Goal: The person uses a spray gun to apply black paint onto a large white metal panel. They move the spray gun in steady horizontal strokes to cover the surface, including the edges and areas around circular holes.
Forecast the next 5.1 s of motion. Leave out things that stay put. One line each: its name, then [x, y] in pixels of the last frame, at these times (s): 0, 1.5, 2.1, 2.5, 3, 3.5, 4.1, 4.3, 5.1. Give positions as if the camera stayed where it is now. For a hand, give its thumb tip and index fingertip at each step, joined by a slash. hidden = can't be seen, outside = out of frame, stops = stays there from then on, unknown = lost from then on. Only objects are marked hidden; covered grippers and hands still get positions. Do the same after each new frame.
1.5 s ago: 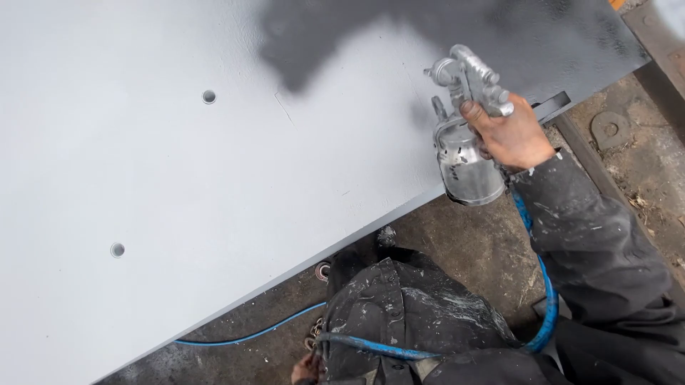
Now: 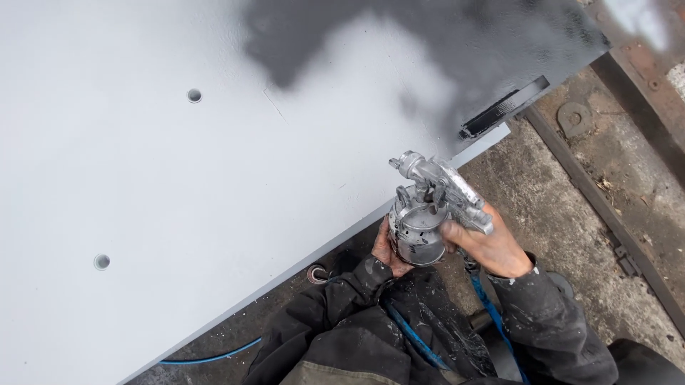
silver paint spray gun with cup: [430, 203] [424, 180] [483, 137] [467, 155] [473, 153] [464, 151] [426, 167] [417, 174] [470, 147]
blue air hose: [415, 338] [422, 298] [445, 262] [443, 265] [445, 261] [442, 269] [436, 273] [437, 274] [449, 255]
left hand: [386, 208]/[419, 209] [390, 193]/[429, 194] [426, 160]/[450, 165] [426, 166]/[452, 172] [428, 169]/[452, 175] [420, 170]/[445, 175] [391, 191]/[417, 191] [384, 198]/[410, 197] [425, 168]/[454, 177]
right hand: [437, 222]/[438, 206] [434, 188]/[431, 175] [497, 137]/[482, 136] [501, 159]/[480, 140] [489, 154]/[483, 138] [478, 151]/[470, 141] [430, 162]/[430, 155] [425, 170]/[422, 159] [481, 142]/[479, 131]

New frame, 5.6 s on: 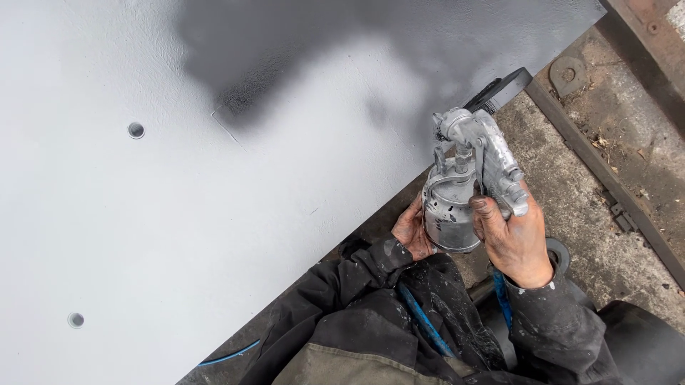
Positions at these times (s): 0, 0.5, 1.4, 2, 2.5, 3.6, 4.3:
silver paint spray gun with cup: [466, 176] [420, 194] [416, 209] [478, 187] [451, 195] [389, 227] [457, 194]
blue air hose: [426, 323] [408, 341] [411, 352] [435, 333] [422, 341] [395, 369] [432, 336]
left hand: [419, 191]/[447, 200] [386, 207]/[416, 210] [385, 222]/[411, 224] [426, 200]/[452, 208] [411, 209]/[438, 217] [367, 244]/[395, 239] [412, 208]/[439, 215]
right hand: [472, 193]/[472, 182] [420, 221]/[421, 184] [416, 230]/[420, 212] [484, 207]/[489, 193] [458, 221]/[460, 195] [387, 249]/[392, 235] [470, 214]/[473, 195]

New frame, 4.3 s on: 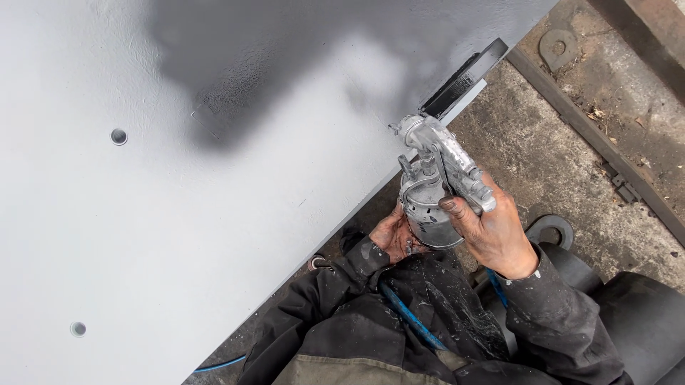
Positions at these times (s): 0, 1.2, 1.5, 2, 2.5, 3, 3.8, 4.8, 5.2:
silver paint spray gun with cup: [437, 180] [406, 199] [381, 212] [372, 226] [437, 193] [491, 181] [418, 212] [412, 222] [448, 201]
blue air hose: [412, 319] [389, 340] [369, 353] [377, 362] [419, 329] [448, 316] [433, 359] [430, 358] [445, 336]
left hand: [399, 198]/[426, 203] [380, 217]/[410, 219] [363, 232]/[392, 231] [360, 242]/[388, 239] [402, 211]/[430, 217] [443, 198]/[465, 206] [397, 231]/[420, 232] [391, 236]/[418, 238] [415, 221]/[438, 229]
right hand: [441, 197]/[445, 179] [398, 219]/[404, 208] [367, 234]/[376, 222] [362, 250]/[369, 233] [445, 208]/[446, 184] [496, 198]/[509, 189] [420, 240]/[425, 226] [414, 244]/[423, 230] [456, 220]/[467, 212]

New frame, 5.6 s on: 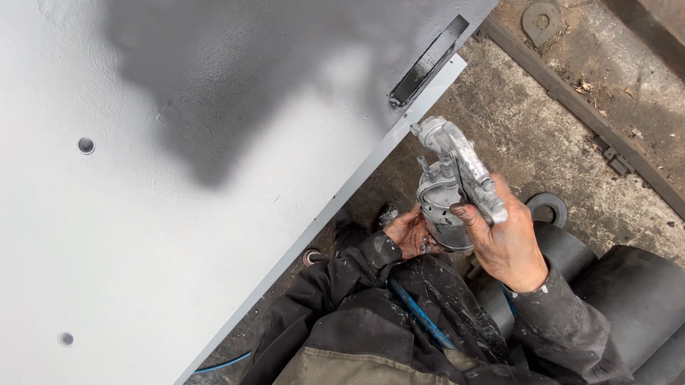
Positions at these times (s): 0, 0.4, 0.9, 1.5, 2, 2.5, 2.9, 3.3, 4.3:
silver paint spray gun with cup: [453, 182] [435, 190] [389, 227] [355, 258] [412, 215] [450, 189] [436, 197] [407, 219] [385, 245]
blue air hose: [422, 317] [427, 328] [419, 373] outside [399, 355] [429, 326] [443, 343] [435, 372] outside
left hand: [419, 200]/[440, 208] [408, 211]/[431, 217] [378, 240]/[402, 237] [352, 266]/[379, 267] [390, 227]/[415, 233] [419, 207]/[438, 214] [413, 222]/[431, 221] [392, 233]/[414, 233] [372, 260]/[387, 255]
right hand: [449, 198]/[466, 188] [435, 212]/[449, 200] [387, 263]/[395, 239] [341, 297]/[350, 273] [407, 238]/[424, 226] [449, 210]/[468, 202] [440, 225]/[455, 213] [407, 257]/[417, 239] [366, 283]/[378, 263]

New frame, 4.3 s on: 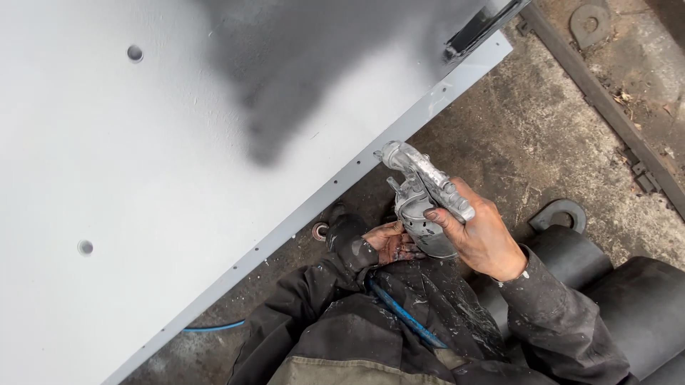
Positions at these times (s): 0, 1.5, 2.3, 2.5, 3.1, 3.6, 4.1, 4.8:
silver paint spray gun with cup: [426, 198] [400, 233] [428, 227] [456, 221] [512, 207] [441, 243] [401, 289] [522, 237]
blue air hose: [407, 318] [346, 352] [403, 357] [410, 349] [433, 344] [431, 383] outside [490, 380]
left hand: [401, 222]/[416, 221] [377, 254]/[392, 253] [402, 252]/[407, 242] [418, 242]/[426, 233] [457, 214]/[459, 227] [415, 247]/[423, 251] [387, 290]/[391, 280] [452, 241]/[462, 237]
right hand: [421, 209]/[433, 196] [389, 250]/[401, 238] [434, 250]/[445, 234] [457, 232]/[469, 224] [514, 219]/[523, 223] [442, 255]/[452, 243] [407, 308]/[407, 286] [522, 250]/[532, 242]

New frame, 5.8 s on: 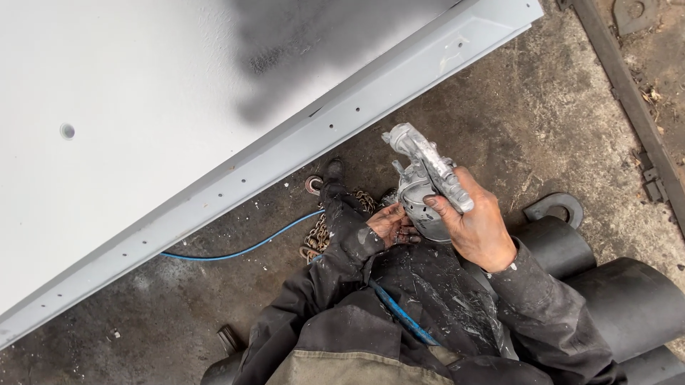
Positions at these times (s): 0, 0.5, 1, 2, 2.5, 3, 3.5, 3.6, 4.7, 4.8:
silver paint spray gun with cup: [426, 182] [351, 211] [408, 191] [532, 153] [415, 183] [333, 200] [421, 150] [448, 143] [343, 167] [333, 172]
blue air hose: [402, 315] [383, 333] [408, 322] [450, 296] [408, 321] [374, 330] [370, 292] [372, 282] [333, 290] [335, 295]
left hand: [408, 210]/[418, 212] [368, 232]/[376, 233] [388, 219]/[395, 218] [460, 181]/[466, 186] [399, 206]/[408, 207] [358, 230]/[361, 227] [401, 192]/[417, 194] [422, 185]/[430, 187] [360, 211]/[370, 203] [353, 219]/[363, 211]
right hand: [423, 192]/[437, 186] [355, 235]/[360, 215] [407, 211]/[418, 196] [522, 164]/[545, 161] [414, 198]/[423, 188] [335, 220]/[340, 205] [415, 161]/[435, 151] [440, 144]/[461, 140] [344, 185]/[351, 167] [340, 191]/[344, 175]

